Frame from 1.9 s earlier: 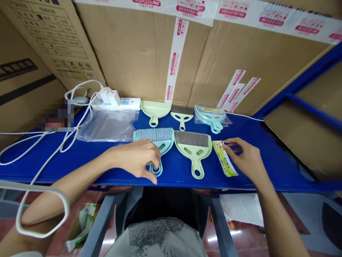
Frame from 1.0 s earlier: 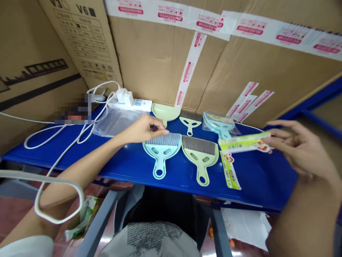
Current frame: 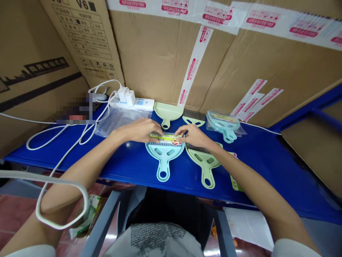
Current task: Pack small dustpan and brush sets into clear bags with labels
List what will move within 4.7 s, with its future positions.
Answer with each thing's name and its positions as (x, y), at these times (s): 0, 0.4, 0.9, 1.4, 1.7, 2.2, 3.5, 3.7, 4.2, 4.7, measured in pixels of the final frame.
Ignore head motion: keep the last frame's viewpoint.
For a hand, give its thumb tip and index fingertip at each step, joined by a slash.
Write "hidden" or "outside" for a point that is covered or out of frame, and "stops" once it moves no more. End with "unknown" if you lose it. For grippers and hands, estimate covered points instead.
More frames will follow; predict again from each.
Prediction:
yellow-green paper label: (166, 138) (166, 140) (174, 145) stops
yellow-green paper label: (235, 176) (235, 176) (235, 176) (235, 176) (235, 176) (232, 169) (192, 141) (189, 141) (190, 139) (192, 140)
left hand: (159, 142)/(164, 139) (159, 143)/(165, 134) (163, 121)/(163, 123) (165, 124)/(164, 126) (166, 125)/(165, 127) (166, 126)/(165, 128) (178, 143)/(187, 127) (178, 147)/(189, 126) (176, 138)/(183, 132) (177, 143)/(181, 138)
right hand: (177, 140)/(174, 138) (221, 132)/(222, 133) (229, 159)/(228, 151) (231, 155)/(231, 150) (228, 153)/(229, 153) (236, 152)/(238, 151) (202, 139)/(211, 123) (205, 136)/(206, 128) (201, 137)/(203, 130) (203, 135)/(207, 131)

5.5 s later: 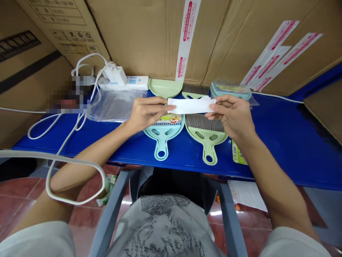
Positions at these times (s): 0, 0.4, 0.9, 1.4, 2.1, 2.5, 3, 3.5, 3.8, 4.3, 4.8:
light blue dustpan and brush set: (163, 131) (163, 131) (163, 131) (163, 131) (163, 131) (163, 131) (164, 129) (162, 139) (156, 145) (187, 149) (201, 127)
yellow-green paper label: (167, 119) (167, 119) (167, 119) (167, 119) (167, 119) (167, 119) (167, 119) (167, 119) (157, 133) (201, 138) (209, 115)
yellow-green paper label: (191, 106) (183, 106) (192, 112) (206, 122) stops
left hand: (170, 111)/(175, 109) (172, 103)/(170, 102) (177, 111)/(176, 108) (173, 104)/(173, 104) (168, 102)/(168, 102) (164, 130)/(162, 132) (170, 164)/(163, 158) (162, 167)/(162, 171) (147, 178)/(158, 184) (159, 183)/(161, 187) (163, 146)/(163, 147)
right hand: (206, 107)/(213, 101) (212, 98)/(209, 97) (202, 115)/(202, 109) (212, 119)/(208, 119) (205, 123)/(205, 120) (209, 112)/(207, 116) (212, 109)/(209, 116) (211, 108)/(208, 114) (210, 108)/(209, 115) (208, 105)/(194, 104) (221, 98)/(201, 92)

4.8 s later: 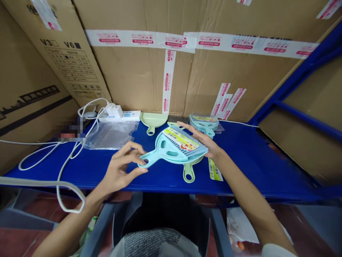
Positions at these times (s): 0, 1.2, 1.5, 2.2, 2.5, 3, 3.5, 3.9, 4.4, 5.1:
light blue dustpan and brush set: (175, 148) (176, 126) (175, 127) (178, 142) (170, 151) (163, 163) (176, 124) (169, 131) (170, 136) (172, 129)
yellow-green paper label: (181, 139) (188, 127) (186, 127) (189, 138) (180, 146) (171, 156) (187, 126) (181, 133) (181, 137) (184, 130)
clear plastic bag: (111, 135) hidden hidden (134, 163) (142, 178) (147, 186) (154, 123) (153, 131) (154, 123) (151, 130)
right hand: (187, 128)/(176, 123) (184, 133)/(188, 122) (184, 132)/(187, 122) (188, 144)/(184, 129) (182, 153)/(175, 138) (171, 160)/(164, 147) (183, 133)/(188, 119) (178, 141)/(181, 124) (179, 145)/(178, 121) (180, 138)/(184, 115)

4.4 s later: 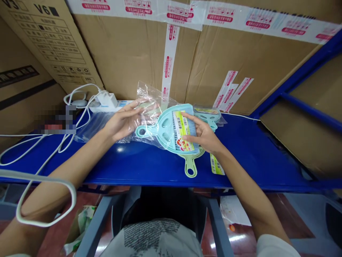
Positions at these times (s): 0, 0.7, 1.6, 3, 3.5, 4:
light blue dustpan and brush set: (171, 129) (173, 122) (174, 121) (168, 130) (169, 124) (171, 126)
yellow-green paper label: (183, 131) (186, 123) (187, 124) (181, 130) (184, 126) (183, 128)
clear plastic bag: (155, 114) (150, 122) (152, 121) (148, 125) (151, 123) (156, 124)
left hand: (143, 110)/(150, 101) (151, 118)/(156, 111) (149, 118)/(154, 110) (145, 107)/(148, 107) (149, 113)/(151, 110) (155, 120)/(157, 118)
right hand: (182, 140)/(181, 113) (184, 132)/(187, 106) (180, 140)/(184, 108) (178, 146)/(178, 114) (177, 141)/(182, 109) (180, 144)/(179, 112)

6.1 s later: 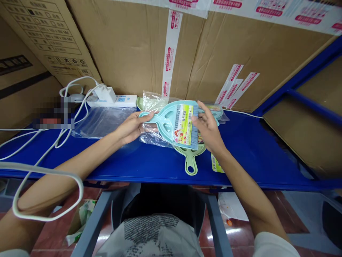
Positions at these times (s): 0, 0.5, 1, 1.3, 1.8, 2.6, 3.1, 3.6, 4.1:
light blue dustpan and brush set: (173, 123) (178, 118) (176, 117) (172, 112) (167, 106) (180, 117) (169, 128) (171, 125) (171, 120)
yellow-green paper label: (184, 124) (186, 119) (187, 120) (184, 114) (176, 109) (190, 120) (178, 131) (178, 128) (181, 125)
clear plastic bag: (158, 120) (168, 119) (177, 117) (173, 113) (169, 106) (184, 116) (174, 126) (170, 123) (168, 117)
left hand: (155, 115)/(159, 113) (153, 110)/(159, 114) (151, 108)/(150, 115) (147, 104)/(151, 108) (139, 95)/(147, 99) (153, 112)/(160, 110) (155, 111)/(160, 118) (157, 119)/(158, 116) (154, 113)/(155, 109)
right hand: (191, 117)/(196, 99) (194, 114)/(188, 112) (197, 112)/(192, 113) (193, 116)/(191, 112) (194, 119)/(198, 108) (193, 118)/(202, 104) (185, 124)/(182, 117) (185, 125)/(193, 103) (193, 116)/(198, 121)

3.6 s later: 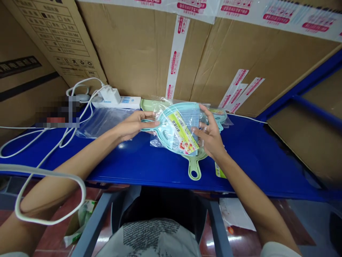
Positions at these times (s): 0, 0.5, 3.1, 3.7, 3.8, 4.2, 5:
light blue dustpan and brush set: (175, 128) (175, 124) (170, 126) (172, 122) stops
yellow-green paper label: (183, 132) (185, 129) (156, 237) (193, 120) (192, 118) (183, 126) (185, 126)
clear plastic bag: (174, 126) (172, 121) (155, 132) (155, 126) (154, 124) (155, 127) (157, 127)
left hand: (161, 122)/(163, 119) (159, 116)/(160, 112) (154, 115)/(157, 118) (152, 112)/(156, 115) (150, 111)/(155, 114) (153, 113)/(157, 116) (153, 114)/(157, 117)
right hand: (190, 129)/(198, 107) (198, 120)/(202, 125) (151, 254)/(152, 253) (198, 120)/(190, 118) (192, 131)/(184, 127) (190, 133)/(178, 128) (185, 138)/(174, 124)

